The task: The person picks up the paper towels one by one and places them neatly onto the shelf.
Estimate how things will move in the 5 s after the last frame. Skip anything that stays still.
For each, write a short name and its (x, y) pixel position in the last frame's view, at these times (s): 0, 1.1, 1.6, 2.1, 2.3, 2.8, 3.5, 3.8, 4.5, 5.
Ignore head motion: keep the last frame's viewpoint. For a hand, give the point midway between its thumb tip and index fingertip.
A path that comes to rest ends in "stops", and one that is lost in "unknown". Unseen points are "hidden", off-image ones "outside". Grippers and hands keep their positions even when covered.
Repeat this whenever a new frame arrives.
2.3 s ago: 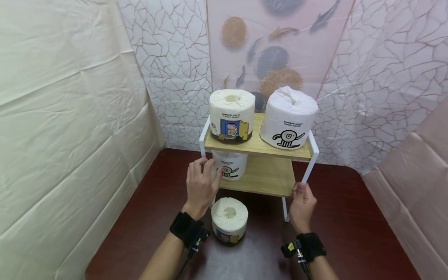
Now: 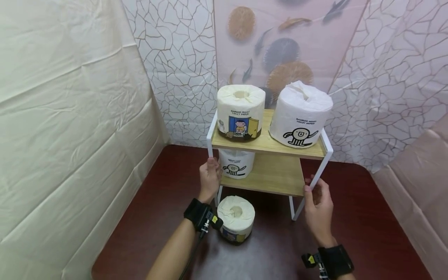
right hand: (311, 181) (292, 199) (281, 203) (269, 209) (265, 211) (258, 213) (252, 217) (250, 218) (250, 217) (256, 219)

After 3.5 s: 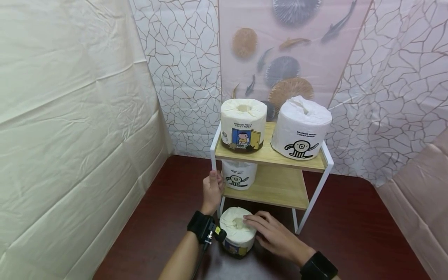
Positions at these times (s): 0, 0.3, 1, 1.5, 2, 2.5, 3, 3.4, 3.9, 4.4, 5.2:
cream toilet paper roll with colorful cartoon wrapper: (238, 231) (237, 231) (237, 230) (244, 232) (249, 234) (258, 230) (267, 223) (275, 215) (279, 206) (284, 197) (284, 187)
right hand: (254, 228) (253, 229) (252, 228) (258, 230) (265, 233) (275, 229) (285, 224) (292, 218) (298, 209) (302, 201) (298, 189)

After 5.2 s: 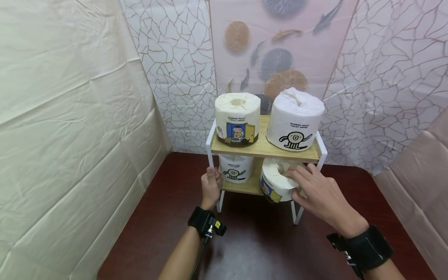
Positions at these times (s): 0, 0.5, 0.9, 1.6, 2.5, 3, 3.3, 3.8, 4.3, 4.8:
right hand: (293, 181) (293, 174) (290, 172) (289, 167) (290, 165) (289, 165) (287, 164) (283, 165) (290, 166) (288, 164)

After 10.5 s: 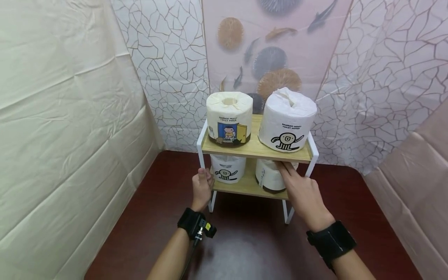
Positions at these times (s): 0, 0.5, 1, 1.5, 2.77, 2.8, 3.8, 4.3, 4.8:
right hand: (288, 168) (285, 168) (283, 168) (277, 165) (284, 166) (284, 166) (280, 167) (281, 166) (285, 167)

